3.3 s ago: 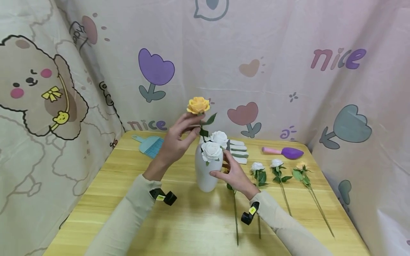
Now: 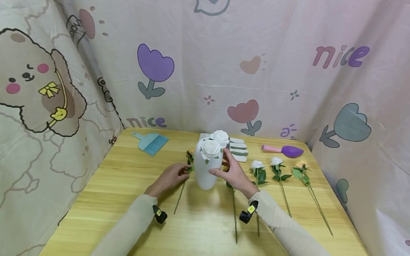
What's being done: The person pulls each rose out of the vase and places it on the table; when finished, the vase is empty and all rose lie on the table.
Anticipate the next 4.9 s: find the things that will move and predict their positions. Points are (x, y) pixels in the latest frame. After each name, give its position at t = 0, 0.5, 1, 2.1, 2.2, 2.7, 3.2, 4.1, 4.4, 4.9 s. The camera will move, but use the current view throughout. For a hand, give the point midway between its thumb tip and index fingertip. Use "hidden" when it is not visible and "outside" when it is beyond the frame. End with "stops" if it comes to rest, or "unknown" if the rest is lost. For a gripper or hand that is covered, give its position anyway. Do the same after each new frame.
white rose with light leaves: (210, 149) (210, 149) (210, 149) (212, 134) (210, 127) (191, 103) (180, 91) (142, 80) (153, 115) (162, 152)
left hand: (186, 173) (182, 163) (195, 159) (206, 151) (204, 146) (195, 123) (189, 118) (148, 111) (150, 140) (153, 173)

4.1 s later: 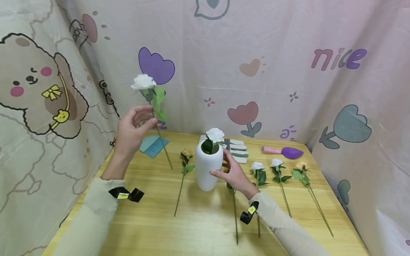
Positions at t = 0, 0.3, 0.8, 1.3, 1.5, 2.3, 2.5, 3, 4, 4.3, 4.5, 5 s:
white rose with light leaves: (143, 82) (155, 116) (163, 153) (166, 159) stops
white rose with dark leaves: (215, 135) (215, 135) (215, 135) (215, 135) (215, 135) (215, 135) (215, 135) (215, 135) (214, 119) (201, 100) (198, 98) (189, 93)
left hand: (149, 113) (151, 142) (153, 175) (155, 179) (156, 179) (158, 158) (168, 153) (196, 149) (207, 135) (201, 122) (199, 119) (194, 113)

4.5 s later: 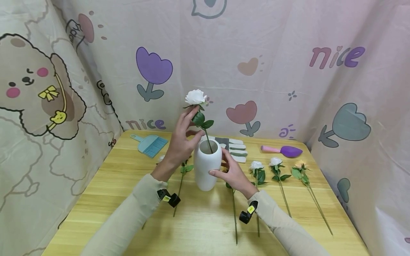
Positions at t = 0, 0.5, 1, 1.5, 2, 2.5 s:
white rose with dark leaves: (195, 97) (186, 93) (163, 75) (109, 67) (110, 122) (123, 151)
left hand: (197, 119) (192, 113) (176, 101) (133, 93) (114, 139) (113, 170)

